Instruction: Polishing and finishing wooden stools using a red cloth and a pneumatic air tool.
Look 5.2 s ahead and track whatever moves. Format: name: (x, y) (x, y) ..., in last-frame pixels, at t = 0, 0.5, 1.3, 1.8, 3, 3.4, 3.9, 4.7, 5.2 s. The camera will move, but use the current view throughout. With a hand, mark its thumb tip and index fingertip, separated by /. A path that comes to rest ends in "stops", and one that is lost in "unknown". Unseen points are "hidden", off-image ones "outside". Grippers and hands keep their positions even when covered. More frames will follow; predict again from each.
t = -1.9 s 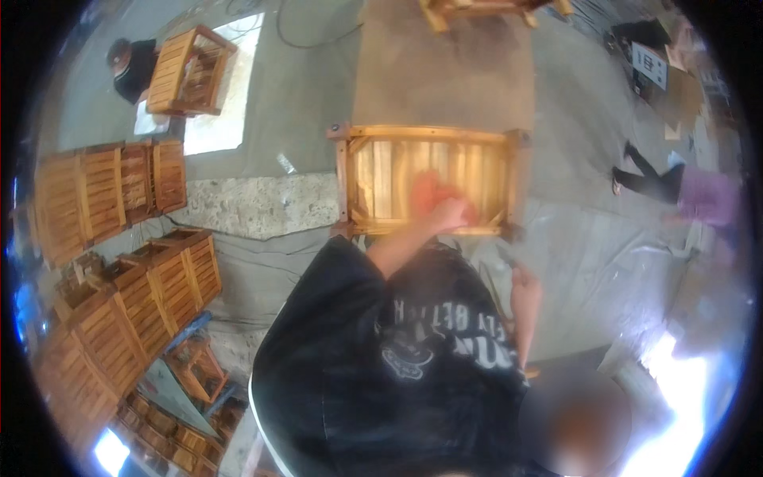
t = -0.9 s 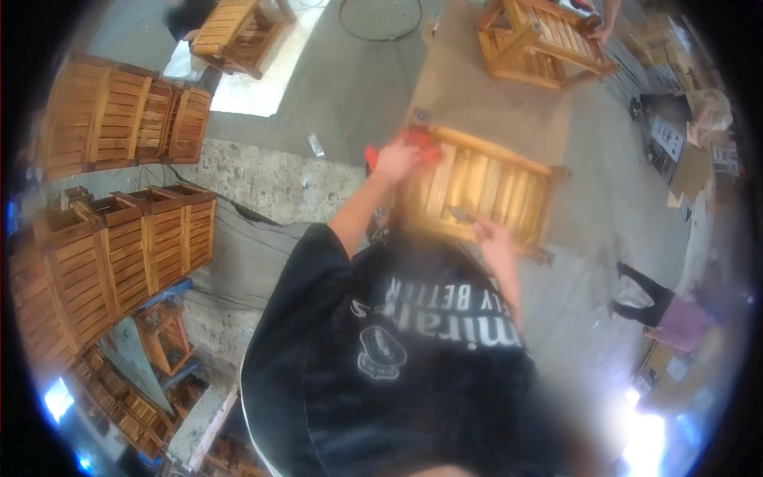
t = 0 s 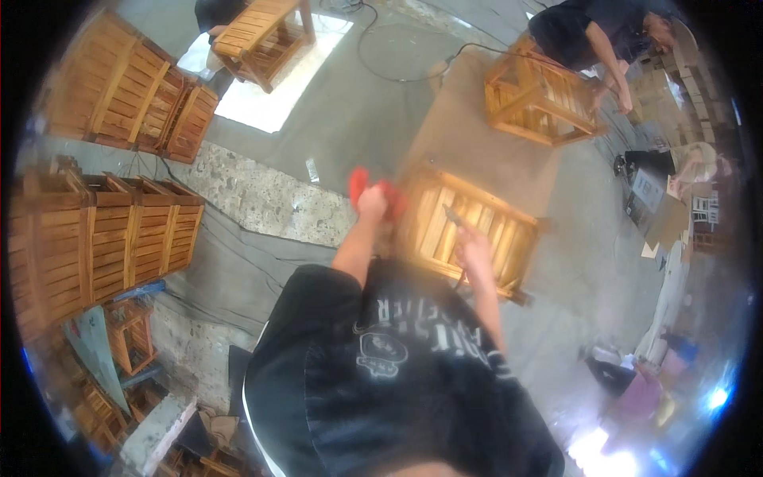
red cloth: (372, 193) (315, 318) (351, 242) (409, 164) (409, 166) (409, 178) (417, 175) (389, 186) (338, 261)
pneumatic air tool: (454, 218) (441, 191) (442, 192) (450, 217) (470, 230) (464, 226) (454, 225) (437, 225) (436, 210)
left hand: (380, 198)/(380, 198) (336, 287)/(336, 291) (360, 234)/(354, 233) (435, 190)/(434, 182) (434, 171)/(430, 162) (423, 175)/(413, 168) (429, 176)/(420, 163) (383, 187)/(379, 175) (336, 242)/(331, 238)
right hand: (459, 229)/(457, 219) (445, 191)/(440, 188) (441, 191)/(439, 187) (454, 224)/(449, 213) (475, 242)/(472, 225) (467, 237)/(463, 219) (452, 230)/(449, 214) (432, 222)/(427, 220) (441, 214)/(438, 209)

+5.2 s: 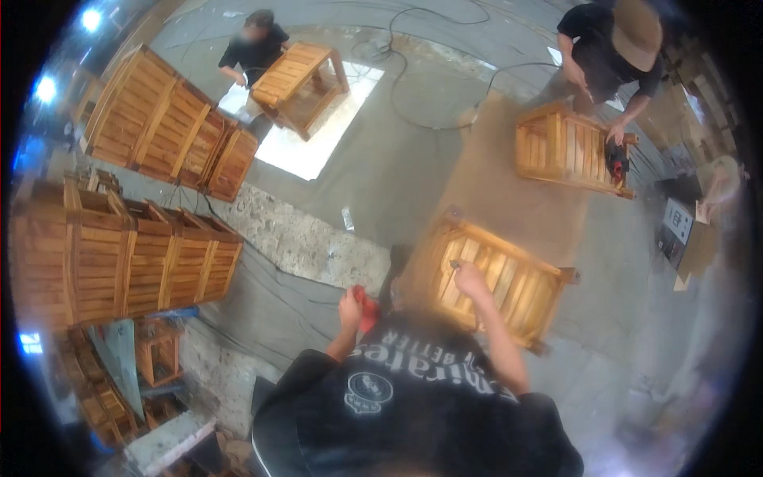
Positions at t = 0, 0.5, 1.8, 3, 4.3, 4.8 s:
red cloth: (365, 310) (379, 303) (377, 313) (393, 253) (416, 228) (401, 264)
pneumatic air tool: (455, 265) (462, 241) (444, 221) (446, 255) (488, 334) (485, 320)
left hand: (364, 292)/(360, 288) (372, 295)/(367, 296) (381, 311)/(376, 306) (414, 240)/(412, 236) (436, 224)/(432, 224) (419, 238)/(415, 239)
right hand: (460, 268)/(458, 263) (463, 244)/(465, 245) (449, 226)/(450, 229) (450, 260)/(452, 261) (491, 345)/(488, 328) (499, 334)/(497, 318)

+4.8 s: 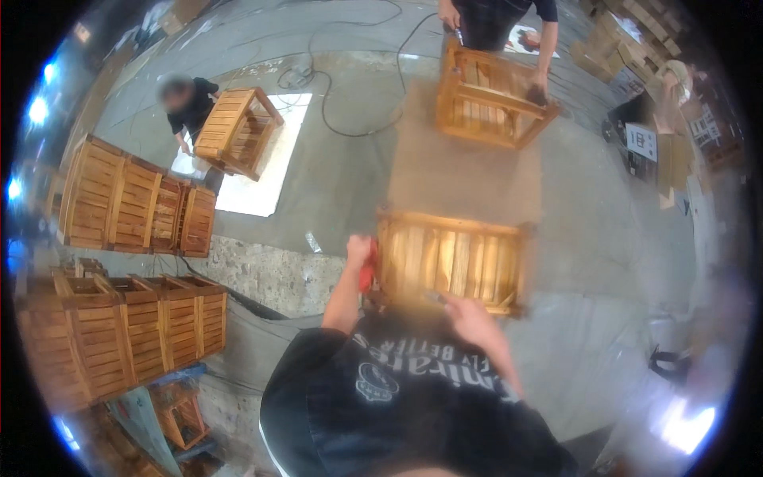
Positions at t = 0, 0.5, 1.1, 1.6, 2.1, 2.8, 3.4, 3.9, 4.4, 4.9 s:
red cloth: (367, 268) (369, 235) (371, 222) (372, 220) (366, 297) (371, 303) (358, 283) (353, 293) (381, 287) (379, 256)
pneumatic air tool: (436, 298) (452, 308) (445, 296) (455, 293) (435, 303) (427, 315) (429, 305) (435, 310) stops
left hand: (377, 239)/(375, 242) (393, 220)/(389, 224) (394, 239)/(391, 237) (373, 222)/(370, 222) (382, 275)/(381, 276) (379, 282)/(377, 284) (391, 291)/(390, 285) (389, 289)/(376, 278) (382, 275)/(375, 271) (389, 265)/(380, 265)
right hand: (452, 308)/(449, 293) (463, 316)/(459, 302) (449, 306)/(441, 297) (456, 307)/(453, 303) (450, 310)/(445, 297) (435, 319)/(429, 305) (440, 314)/(434, 299) (444, 317)/(438, 303) (448, 317)/(443, 303) (450, 320)/(447, 304)

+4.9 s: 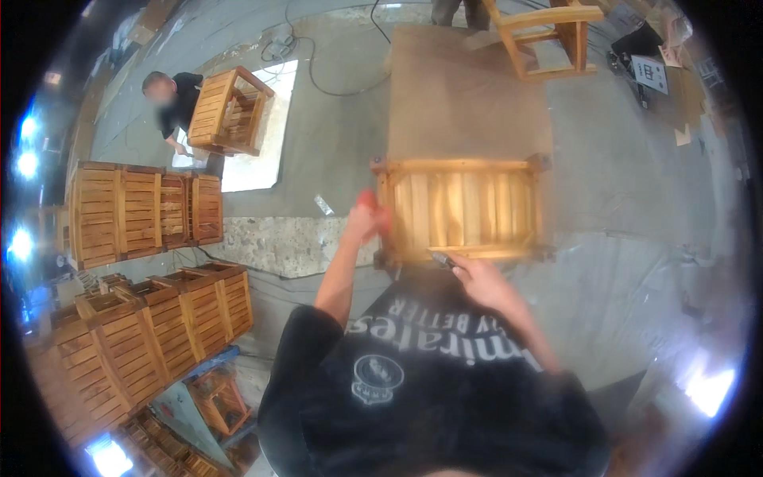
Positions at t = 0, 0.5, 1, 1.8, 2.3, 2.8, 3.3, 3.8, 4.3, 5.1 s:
red cloth: (374, 212) (373, 201) (376, 238) (400, 218) (357, 229) (359, 244) (366, 238) (369, 241) (374, 243) (375, 252)
pneumatic air tool: (442, 259) (440, 267) (420, 253) (402, 202) (408, 231) (400, 245) (407, 246) (401, 245) (407, 254) (410, 261)
left hand: (387, 219)/(378, 221) (380, 185)/(370, 187) (390, 226)/(386, 228) (391, 194)/(402, 205) (309, 236)/(324, 228) (336, 246)/(347, 246) (350, 242)/(359, 246) (351, 249)/(360, 251) (350, 245)/(355, 256) (345, 257)/(353, 265)
right hand: (458, 270)/(451, 253) (455, 274)/(447, 257) (429, 260)/(427, 258) (394, 211)/(399, 217) (396, 236)/(399, 233) (403, 247)/(412, 245) (406, 224)/(409, 239) (417, 227)/(413, 240) (407, 253)/(406, 257) (408, 270)/(412, 269)

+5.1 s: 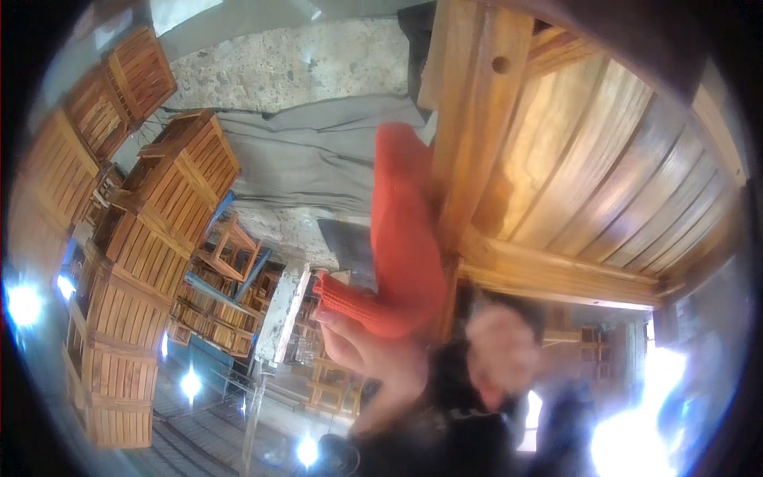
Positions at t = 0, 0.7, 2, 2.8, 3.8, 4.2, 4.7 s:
red cloth: (399, 244) (389, 251) (451, 200) (334, 289) (412, 36) (552, 160) (523, 200)
pneumatic air tool: (483, 316) (542, 344) (566, 338) (556, 366) (592, 345) (584, 299) (609, 344)
left hand: (310, 310)/(336, 287) (314, 297)/(348, 262) (457, 281)/(445, 270) (310, 302)/(323, 268) (324, 233)/(288, 159) (452, 261)/(472, 223) (464, 262)/(471, 243)
right hand: (465, 402)/(479, 366) (578, 373)/(579, 329) (565, 355)/(566, 348) (573, 372)/(576, 369) (598, 344)/(606, 337) (584, 309)/(584, 296) (621, 334)/(624, 330)

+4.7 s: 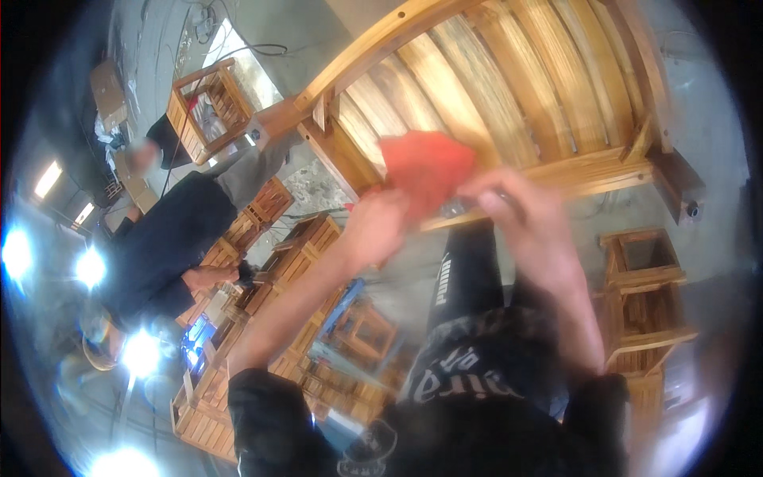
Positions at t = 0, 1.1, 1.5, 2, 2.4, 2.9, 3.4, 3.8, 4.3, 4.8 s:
red cloth: (424, 169) (344, 184) (333, 120) (409, 69) (241, 81) (374, 156) (465, 271) (399, 233) (469, 211) (379, 273)
pneumatic air tool: (459, 205) (376, 117) (417, 150) (528, 173) (521, 194) (435, 291) (460, 257) (468, 285) (439, 267) (408, 278)
left hand: (399, 219)/(402, 207) (404, 156)/(361, 160) (335, 99)/(314, 118) (440, 54)/(436, 52) (310, 77)/(283, 65) (404, 146)/(379, 142) (461, 275)/(457, 268) (422, 238)/(416, 236) (507, 210)/(490, 205) (388, 282)/(388, 277)
right hand: (482, 194)/(480, 188) (392, 147)/(395, 112) (445, 187)/(439, 134) (548, 248)/(554, 178) (538, 273)/(547, 205) (475, 318)/(448, 273) (488, 285)/(467, 250) (482, 305)/(470, 277) (456, 295)/(442, 258) (409, 304)/(396, 261)

